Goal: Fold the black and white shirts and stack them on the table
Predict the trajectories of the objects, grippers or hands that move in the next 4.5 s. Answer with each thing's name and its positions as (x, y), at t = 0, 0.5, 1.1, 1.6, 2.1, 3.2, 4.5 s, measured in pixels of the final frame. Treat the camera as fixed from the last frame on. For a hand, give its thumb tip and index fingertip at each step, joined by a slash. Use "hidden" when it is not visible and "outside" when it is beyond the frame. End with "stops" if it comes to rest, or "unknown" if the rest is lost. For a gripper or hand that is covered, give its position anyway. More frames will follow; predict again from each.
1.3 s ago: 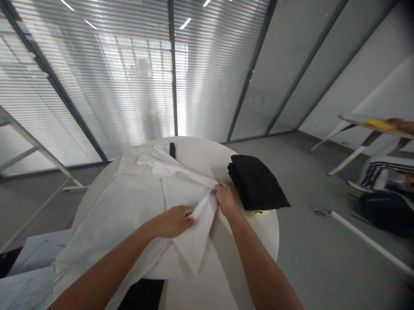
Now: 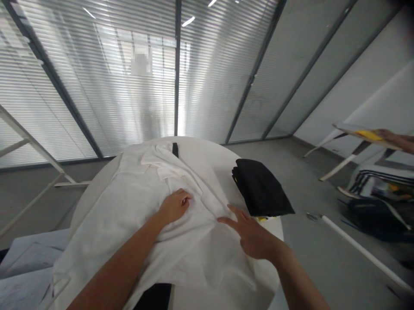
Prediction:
white shirt: (155, 215) (156, 222) (155, 219) (157, 216) (160, 214) (163, 214) (162, 208)
left hand: (187, 200)/(192, 200) (183, 197)/(188, 196) (169, 186)/(169, 182) stops
right hand: (246, 238)/(219, 219) (214, 211)/(209, 206) (177, 172)/(176, 167) (184, 171)/(182, 160) (208, 164)/(216, 160) (218, 163)/(232, 155) (203, 157)/(206, 149)

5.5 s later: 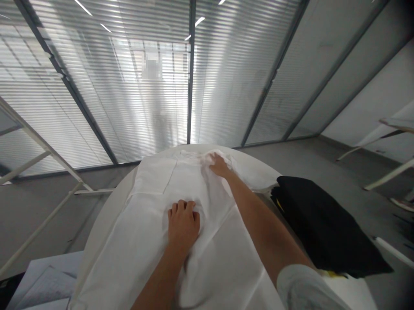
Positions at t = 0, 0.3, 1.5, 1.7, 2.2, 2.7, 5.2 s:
white shirt: (188, 237) (188, 236) (187, 237) (187, 237) (187, 238) (185, 246) (190, 239)

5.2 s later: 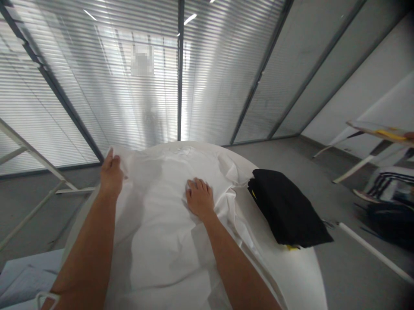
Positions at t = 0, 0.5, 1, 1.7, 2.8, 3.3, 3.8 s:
right hand: (189, 190)/(189, 181) (189, 190)/(189, 181) (189, 190)/(189, 181) (196, 186)/(193, 180) (234, 173)/(234, 168) (244, 163)/(238, 166) unknown

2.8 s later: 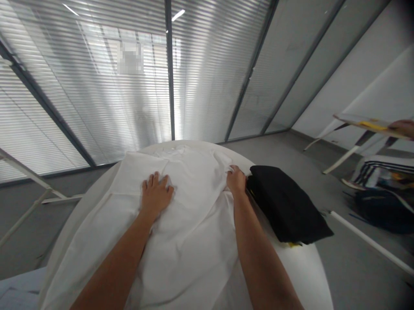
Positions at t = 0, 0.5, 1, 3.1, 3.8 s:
right hand: (231, 171)/(230, 166) (241, 160)/(234, 163) unknown

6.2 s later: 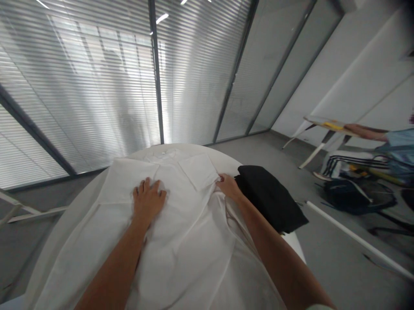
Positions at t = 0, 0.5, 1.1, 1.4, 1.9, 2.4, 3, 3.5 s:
right hand: (220, 182)/(218, 176) (223, 183)/(221, 179) (225, 183)/(223, 180) (222, 182)/(221, 178) (225, 184)/(225, 184) (223, 181)/(223, 184) (220, 181)/(222, 181) (218, 183)/(214, 178)

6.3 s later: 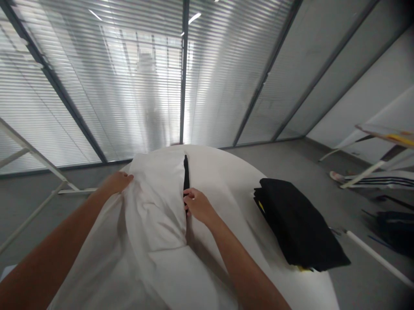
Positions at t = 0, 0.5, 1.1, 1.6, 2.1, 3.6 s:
white shirt: (149, 232) (148, 235) (152, 238) (166, 238) (172, 223) (203, 217)
right hand: (183, 199)/(180, 193) (179, 206)/(177, 188) (189, 202)/(183, 183) (199, 195)/(191, 182) (197, 175)/(192, 162) (232, 178)/(229, 170)

